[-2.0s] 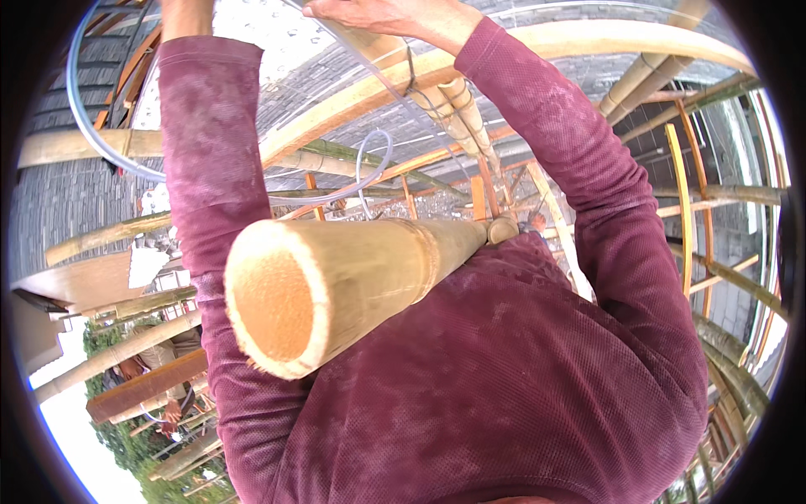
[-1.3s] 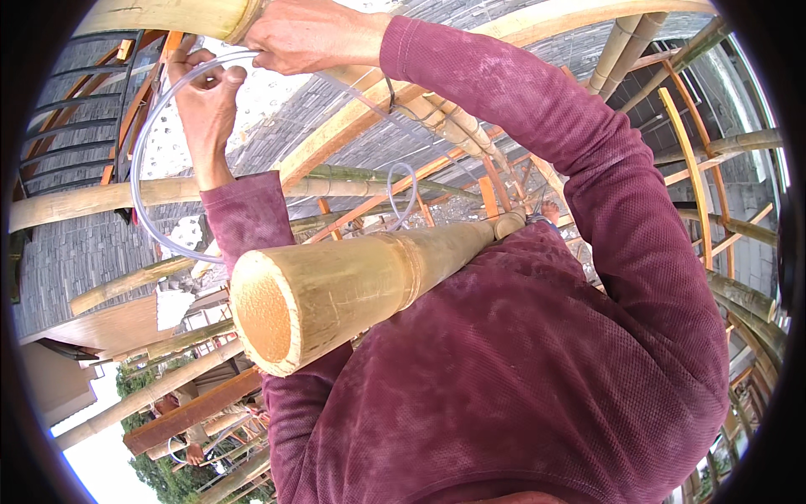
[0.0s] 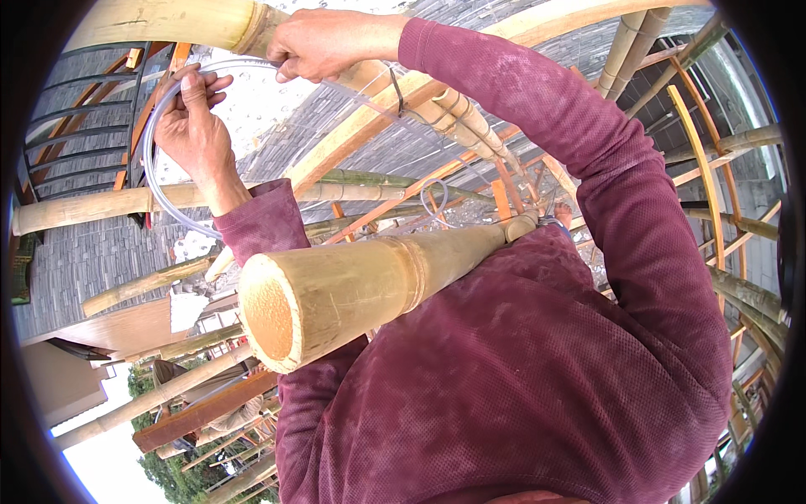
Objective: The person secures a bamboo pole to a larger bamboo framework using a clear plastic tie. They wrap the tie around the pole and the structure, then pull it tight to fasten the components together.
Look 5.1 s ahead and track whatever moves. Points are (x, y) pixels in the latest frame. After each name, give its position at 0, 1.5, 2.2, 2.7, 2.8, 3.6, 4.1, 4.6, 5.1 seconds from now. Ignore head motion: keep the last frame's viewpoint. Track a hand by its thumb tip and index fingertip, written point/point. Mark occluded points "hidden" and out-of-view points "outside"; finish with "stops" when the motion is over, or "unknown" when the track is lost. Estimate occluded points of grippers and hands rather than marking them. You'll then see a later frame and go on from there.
clear plastic hose: (201, 69) (205, 103) (278, 69) (237, 52) (245, 48) (259, 65) (226, 76) (211, 70) (212, 73)
left hand: (190, 73)/(197, 66) (359, 101)/(354, 102) (253, 62)/(259, 64) (189, 58)/(202, 57) (203, 56)/(213, 56) (222, 67)/(233, 63) (154, 88)/(186, 76) (118, 104)/(147, 86) (127, 103)/(157, 87)
right hand: (280, 80)/(287, 73) (128, 155)/(130, 145) (388, 115)/(389, 102) (377, 111)/(383, 103) (377, 111)/(383, 103) (389, 116)/(386, 106) (381, 114)/(383, 103) (385, 117)/(382, 107) (391, 115)/(389, 106)

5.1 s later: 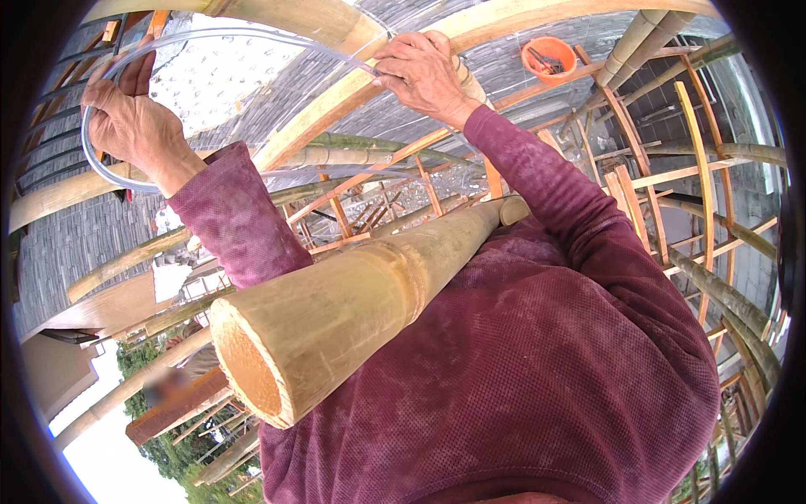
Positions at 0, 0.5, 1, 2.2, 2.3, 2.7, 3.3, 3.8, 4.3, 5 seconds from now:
clear plastic hose: (183, 35) outside (291, 14) (239, 84) (236, 81) (303, 40) (294, 45) (281, 50) (280, 45) (263, 63)
left hand: (85, 85)/(122, 58) (116, 48)/(156, 21) (137, 40)/(153, 26) (304, 27)/(307, 30) (300, 30)/(301, 33) (290, 34)/(293, 31) (279, 37)/(284, 34) (268, 38)/(276, 35) (252, 39)/(264, 36) (232, 60)/(240, 54)
right hand: (384, 79)/(382, 70) (398, 68)/(394, 56) (388, 77)/(386, 65) (386, 78)/(382, 67) (385, 80)/(380, 68) (471, 101)/(466, 101) (410, 94)/(407, 75) (377, 87)/(374, 76) (375, 82)/(370, 73) (371, 92)/(367, 85)

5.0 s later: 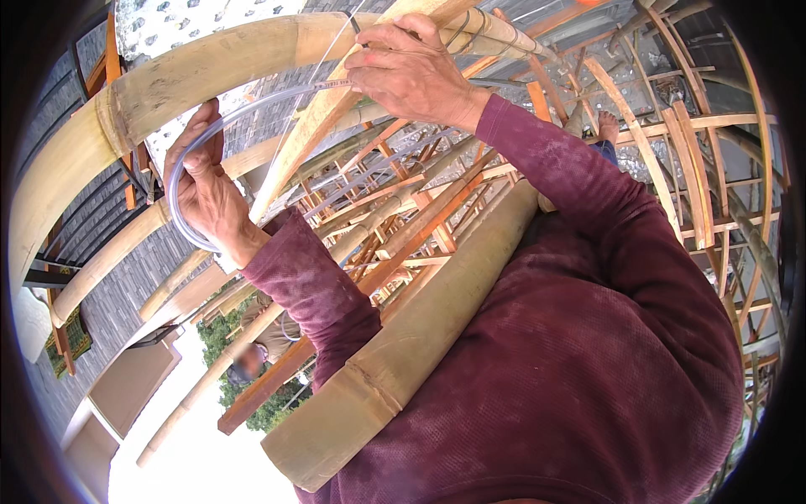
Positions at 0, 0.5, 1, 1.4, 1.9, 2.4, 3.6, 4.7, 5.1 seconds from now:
clear plastic hose: (227, 120) (230, 116) (232, 112) (232, 112) (236, 109) (228, 114) (238, 105) stops
left hand: (190, 152)/(201, 121) (180, 157)/(194, 124) (178, 156)/(193, 124) (178, 158)/(193, 126) (179, 158)/(196, 124) (166, 160)/(183, 126) (202, 130)/(209, 114) (198, 135)/(203, 119) (199, 133)/(202, 117)

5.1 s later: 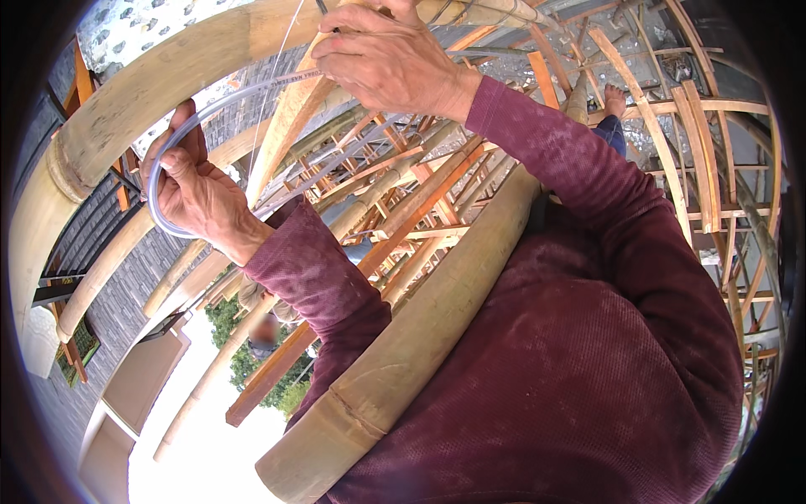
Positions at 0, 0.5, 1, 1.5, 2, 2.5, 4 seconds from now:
left hand: (164, 149)/(168, 129) (165, 150)/(170, 130) (164, 153)/(168, 133) (159, 158)/(168, 129) (163, 155)/(169, 131) (154, 171)/(155, 143) (146, 180)/(149, 149)

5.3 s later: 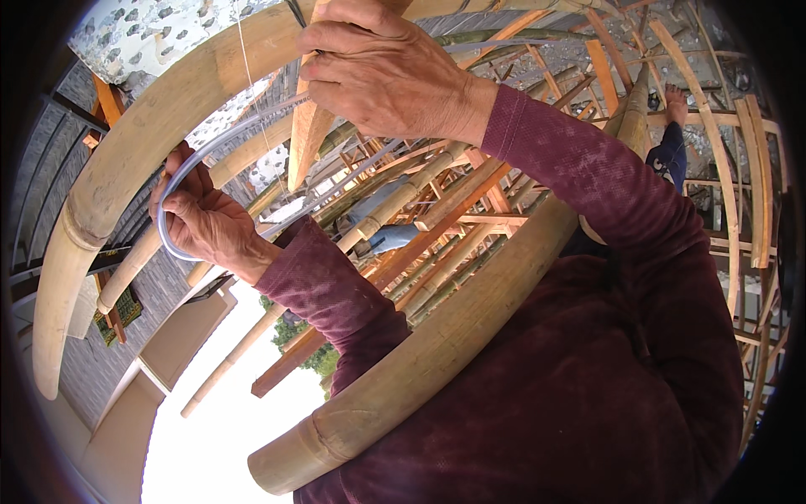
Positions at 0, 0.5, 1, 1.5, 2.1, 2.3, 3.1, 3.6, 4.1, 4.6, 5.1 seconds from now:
clear plastic hose: (204, 151) (208, 155) (225, 75) (204, 59) (201, 58) (194, 71) (219, 74) (213, 131) (217, 134) (216, 130) (201, 139)
left hand: (166, 204)/(167, 170) (186, 183)/(188, 158) (221, 85)/(233, 67) (195, 78)/(223, 52) (194, 73)/(216, 51) (191, 62)/(206, 43) (204, 93)/(214, 74) (192, 153)/(200, 131) (186, 168)/(192, 142) (176, 170)/(189, 143) (159, 189)/(174, 154)
right hand: (335, 98)/(336, 79) (348, 86)/(339, 84) (388, 28)/(365, 22) (380, 14)/(362, 3) (380, 10)/(330, 5) (345, 46)/(326, 4) (366, 41)/(356, 31) (355, 76)/(345, 74) (438, 43)/(409, 33) (409, 70)/(392, 55) (348, 93)/(341, 76)

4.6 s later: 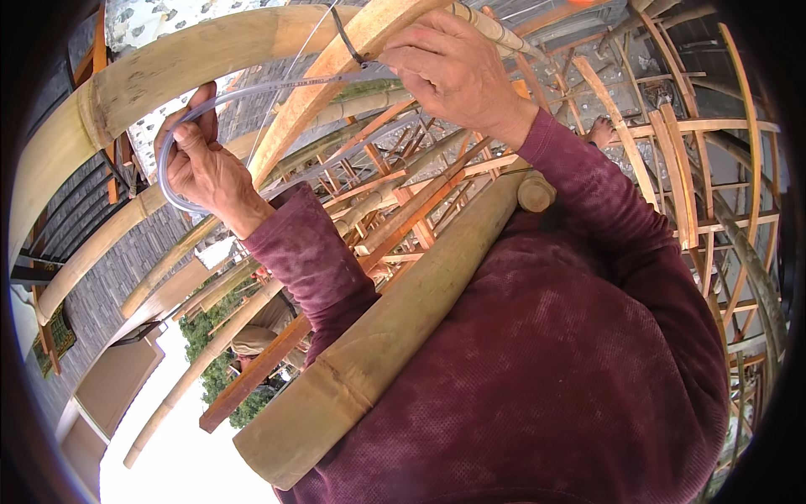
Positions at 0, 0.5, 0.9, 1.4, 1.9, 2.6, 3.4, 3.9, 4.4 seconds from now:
clear plastic hose: (220, 100) (209, 101) (229, 90) (245, 71) (202, 133) (242, 77) (200, 98) stops
left hand: (174, 125)/(187, 109) (153, 137)/(170, 115) (202, 101)/(208, 89) (232, 74)/(230, 67) (232, 56)/(239, 54) (229, 76)/(228, 68) (168, 111)/(172, 98) (165, 113)/(171, 101) (160, 118)/(169, 103)
right hand: (402, 73)/(392, 61) (342, 90)/(342, 75) (334, 87)/(327, 75) (348, 81)/(332, 62) (351, 71)/(326, 55) (346, 76)/(323, 64) (346, 76)/(336, 62) stops

